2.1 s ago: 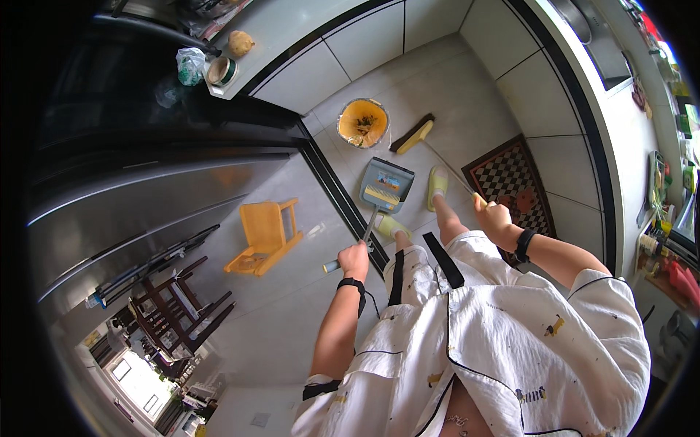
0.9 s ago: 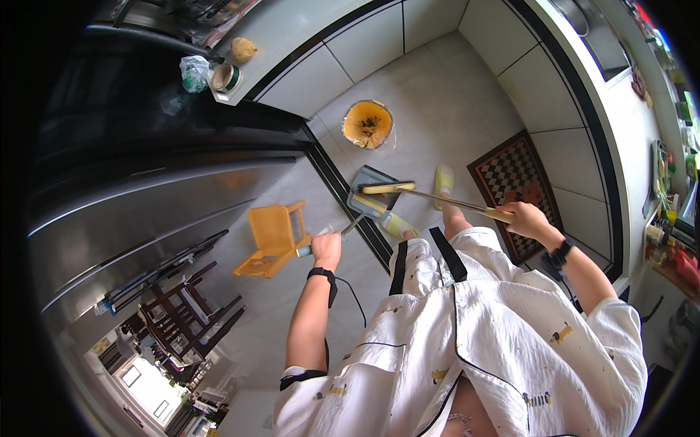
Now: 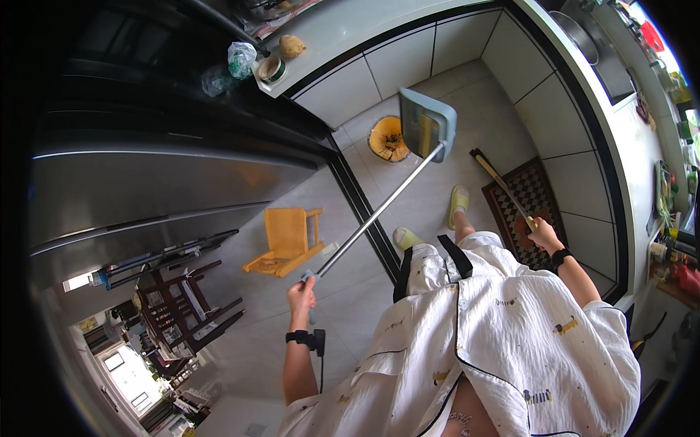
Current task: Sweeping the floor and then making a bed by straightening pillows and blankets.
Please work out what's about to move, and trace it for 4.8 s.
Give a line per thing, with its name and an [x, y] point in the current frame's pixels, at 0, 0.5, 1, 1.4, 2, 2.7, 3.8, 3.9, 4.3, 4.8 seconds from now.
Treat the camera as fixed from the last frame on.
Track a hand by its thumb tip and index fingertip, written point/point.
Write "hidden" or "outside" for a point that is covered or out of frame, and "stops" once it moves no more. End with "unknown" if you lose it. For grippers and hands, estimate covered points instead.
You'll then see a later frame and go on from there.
blue long-handled dustpan: [427, 126] [392, 125] [390, 131] [340, 181] [349, 195] [317, 153] [329, 168] [329, 168] hidden hidden
yellow broom: [486, 166] [484, 166] [473, 174] [406, 188] [369, 167] [354, 157] [345, 191] [345, 191] hidden hidden
left hand: [316, 275]/[318, 281] [327, 277]/[348, 283] [307, 305]/[323, 311] [283, 329]/[281, 333] [316, 247]/[309, 246] [328, 137]/[327, 139] [390, 342]/[393, 341] [431, 339]/[434, 341] [354, 367]/[357, 363] [341, 379]/[346, 381]
right hand: [533, 232]/[532, 221] [533, 223]/[533, 214] [525, 227]/[525, 221] [499, 235]/[497, 219] [427, 207]/[429, 193] [382, 140]/[385, 143] [311, 134]/[315, 134] [320, 185]/[319, 183] [279, 278]/[278, 277] [242, 333]/[241, 332]

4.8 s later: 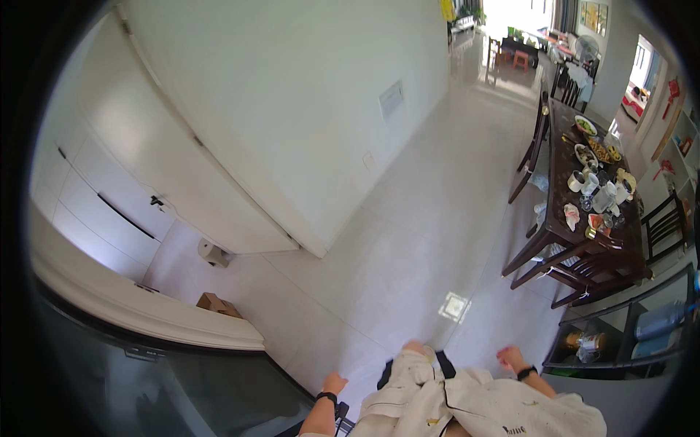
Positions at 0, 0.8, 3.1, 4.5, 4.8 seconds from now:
left hand: [342, 381]/[336, 377] [417, 140]/[410, 140] [469, 56]/[469, 57] [409, 41]/[408, 43] [391, 37]/[391, 38]
right hand: [493, 344]/[496, 344] [506, 158]/[504, 155] [477, 39]/[477, 40] [414, 25]/[415, 26] [426, 27]/[427, 28]

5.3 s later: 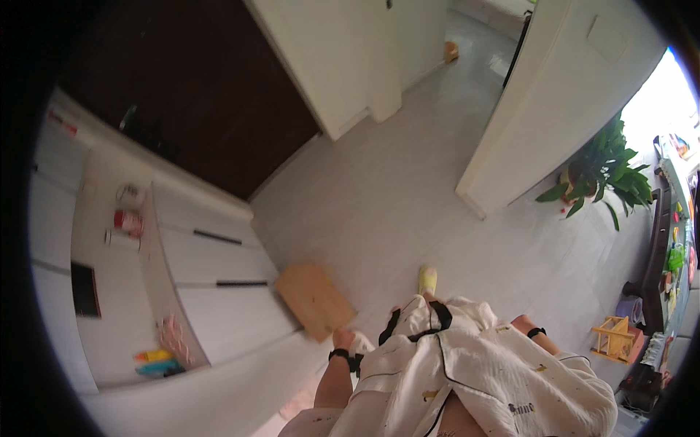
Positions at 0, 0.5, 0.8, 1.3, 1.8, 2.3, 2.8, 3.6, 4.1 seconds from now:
left hand: [352, 341]/[349, 341] [326, 269]/[325, 272] [371, 116]/[369, 112] [434, 47]/[431, 47] [464, 24]/[463, 26] [451, 25]/[450, 25] [455, 12]/[454, 13] outside outside
right hand: [508, 323]/[508, 327] [443, 191]/[447, 194] [454, 121]/[455, 126] [481, 65]/[482, 68] [503, 23]/[504, 26] [515, 15]/[518, 16] [516, 14]/[516, 14] [508, 8]/[508, 10] outside

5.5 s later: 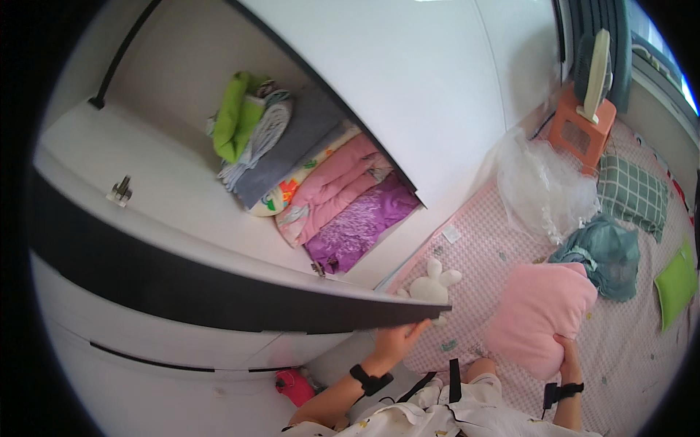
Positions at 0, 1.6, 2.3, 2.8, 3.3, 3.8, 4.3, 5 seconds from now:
white wardrobe door with black handle: [219, 286] [249, 307] [358, 209] stops
folded pink blanket: [540, 315] [236, 106] hidden hidden hidden hidden hidden hidden
white tulle dress: [545, 188] [545, 188] [545, 188] [545, 188] [565, 206] [547, 325] [532, 320] [532, 320]
teal tulle dress: [602, 253] [602, 253] [602, 253] [602, 253] [603, 264] [518, 395] [503, 428] [516, 374]
pink checked bed sheet: [574, 284] [574, 284] [574, 284] [574, 284] [574, 284] [574, 284] [574, 284] [497, 300]
left hand: [430, 330]/[424, 321] [413, 359]/[411, 339] [433, 304]/[437, 291] [495, 215]/[487, 202] [572, 281]/[576, 277] [492, 376]/[499, 374] [439, 366]/[445, 361] [406, 277]/[400, 271]
right hand: [559, 336]/[560, 324] [537, 373]/[535, 374] [502, 388]/[505, 387] [489, 334]/[507, 337] [494, 349]/[510, 352] [505, 374]/[512, 373] [512, 430]/[518, 428] [463, 385]/[467, 382]

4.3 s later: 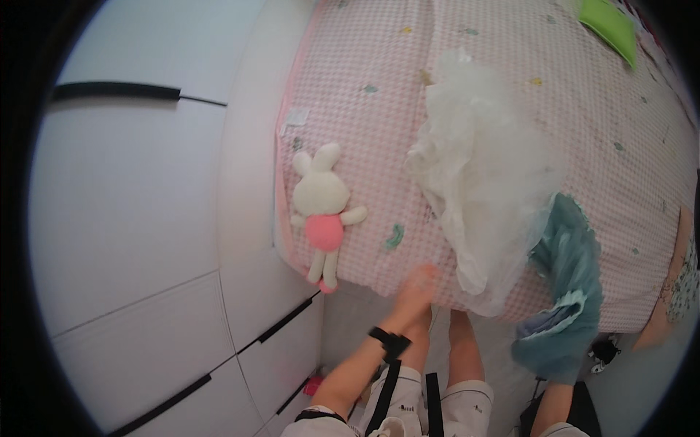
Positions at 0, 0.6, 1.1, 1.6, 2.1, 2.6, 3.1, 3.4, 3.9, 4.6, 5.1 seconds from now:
white tulle dress: [481, 175] [481, 175] [481, 175] [481, 175] [481, 175] [481, 175] [481, 175] [496, 175] [458, 190] [431, 214] [422, 224]
teal tulle dress: [563, 290] [515, 206] [527, 202] stops
white and pink plush bunny: [323, 213] [323, 213] [329, 199] [323, 198] stops
small gold hair clip: [425, 78] [425, 78] [425, 78] [425, 78] [439, 80] [391, 135] [317, 63] stops
pink checked bed sheet: [448, 131] [440, 143] [434, 142] [451, 142] stops
left hand: [414, 271]/[416, 258] [303, 199]/[295, 199] [277, 201]/[275, 200] [353, 208]/[346, 189] [358, 175]/[351, 184] [362, 172]/[355, 181] [362, 172]/[354, 181] [355, 171]/[350, 178] [404, 215]/[411, 205] [341, 224]/[343, 221] [326, 264]/[322, 258]
right hand: [579, 284]/[584, 277] [464, 273]/[466, 264] [288, 229]/[286, 201] [410, 179]/[409, 170] [448, 81]/[453, 74] [389, 144]/[392, 135] [356, 120]/[375, 95] [517, 218]/[529, 210] [521, 241]/[516, 222] [467, 267]/[481, 234] [495, 308]/[492, 291]

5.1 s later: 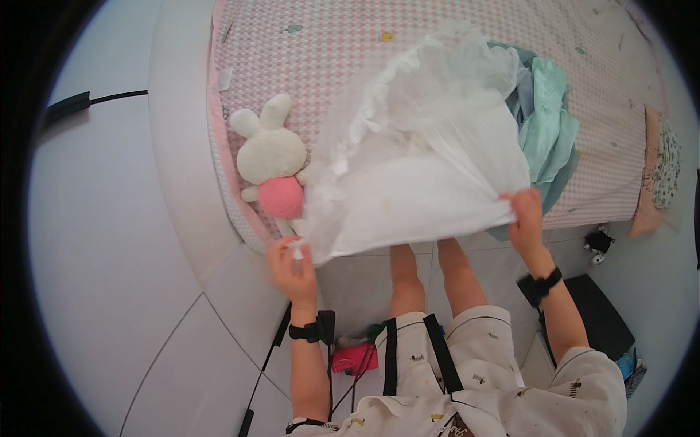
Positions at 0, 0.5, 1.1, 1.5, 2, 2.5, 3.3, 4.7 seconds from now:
white tulle dress: [413, 158] [459, 171] [486, 189] [489, 193] [486, 198] [472, 193] [527, 321] [521, 278]
teal tulle dress: [545, 129] [545, 129] [545, 129] [545, 129] [545, 129] [545, 129] [507, 135] [438, 128]
left hand: [313, 246]/[305, 241] [434, 213]/[431, 185] [456, 202]/[449, 191] [463, 217]/[448, 199] [428, 205]/[437, 190] [418, 192]/[432, 184] [469, 160]/[450, 134] [466, 163]/[458, 161]
right hand: [509, 224]/[500, 208] [481, 219]/[477, 209] [526, 259]/[533, 252] [495, 221]/[485, 211] [539, 236]/[553, 222] [475, 248]/[473, 220] [521, 335]/[524, 332] [589, 294]/[598, 288]

